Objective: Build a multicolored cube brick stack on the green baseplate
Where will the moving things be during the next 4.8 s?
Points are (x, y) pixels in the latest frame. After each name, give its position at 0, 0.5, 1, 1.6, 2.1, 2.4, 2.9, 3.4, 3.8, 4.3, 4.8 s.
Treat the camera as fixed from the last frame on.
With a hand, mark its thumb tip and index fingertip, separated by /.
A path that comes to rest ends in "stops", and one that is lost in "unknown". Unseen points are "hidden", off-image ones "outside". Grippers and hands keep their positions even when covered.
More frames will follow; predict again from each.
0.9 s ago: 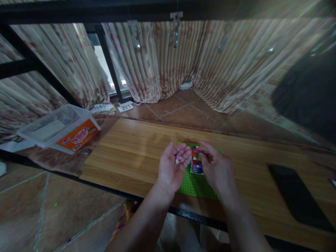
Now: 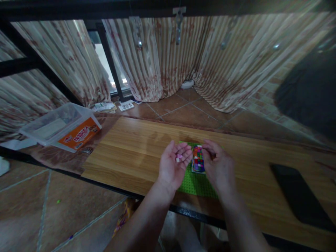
small white cube brick: (178, 160) (177, 160) (178, 160) (178, 160) (181, 159) (186, 161) (178, 158) (179, 159) (179, 159) (181, 161) (186, 158)
small pink cube brick: (178, 156) (177, 156) (178, 156) (179, 156) (185, 154) (189, 158) (209, 150) (212, 151) (205, 151) (203, 152) hidden
left hand: (174, 142)/(185, 145) (173, 141)/(185, 145) (174, 142)/(185, 145) (174, 141)/(185, 145) (170, 138)/(189, 140) (172, 139)/(194, 140) (168, 140)/(180, 143) (170, 141)/(180, 143) (172, 142)/(181, 144) (174, 142)/(184, 145) (172, 138)/(189, 141)
right hand: (204, 149)/(202, 141) (204, 150)/(203, 140) (204, 149)/(205, 140) (203, 151)/(203, 142) (190, 156)/(184, 151) (190, 157)/(184, 155) (209, 152)/(207, 147) (214, 151)/(212, 150) (204, 150)/(204, 149) (203, 151)/(203, 151) (190, 160)/(187, 158)

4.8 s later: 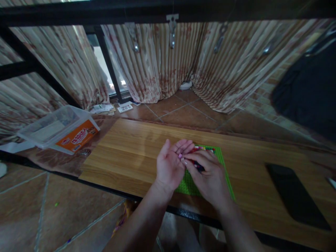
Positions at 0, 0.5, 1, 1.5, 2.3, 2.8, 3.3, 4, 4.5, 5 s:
small white cube brick: (183, 160) (193, 156) (208, 151) (205, 153) (203, 152) (204, 151) (205, 149) hidden hidden hidden
small pink cube brick: (180, 156) (181, 156) (177, 156) (177, 155) (176, 155) (177, 155) (177, 156) (180, 157) (183, 155) (205, 151)
left hand: (169, 140)/(185, 142) (170, 140)/(186, 140) (167, 140)/(181, 141) (167, 140)/(181, 142) (168, 141)/(181, 142) (168, 140)/(181, 143) (169, 141)/(180, 143) (172, 141)/(185, 144) (176, 141)/(192, 144) (172, 141)/(185, 143)
right hand: (186, 161)/(183, 159) (196, 156)/(191, 154) (205, 152)/(205, 149) (204, 153)/(202, 151) (203, 153)/(200, 153) (203, 153)/(202, 150) (206, 152)/(204, 149) (207, 152)/(205, 151) (185, 159)/(182, 154) (206, 151)/(200, 150)

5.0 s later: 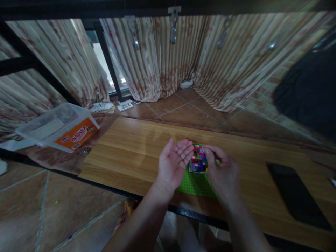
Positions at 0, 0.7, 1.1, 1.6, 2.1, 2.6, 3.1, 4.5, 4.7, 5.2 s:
left hand: (173, 139)/(186, 142) (171, 141)/(182, 143) (174, 141)/(184, 144) (177, 142)/(185, 145) (177, 143)/(186, 145) (177, 142)/(185, 145) (177, 142)/(185, 145) (178, 144)/(185, 146) stops
right hand: (207, 150)/(201, 149) (211, 150)/(206, 150) (207, 151)/(204, 152) (206, 151)/(205, 152) (208, 152)/(205, 152) (207, 152)/(204, 152) (208, 151)/(205, 153) (213, 155)/(206, 152) stops

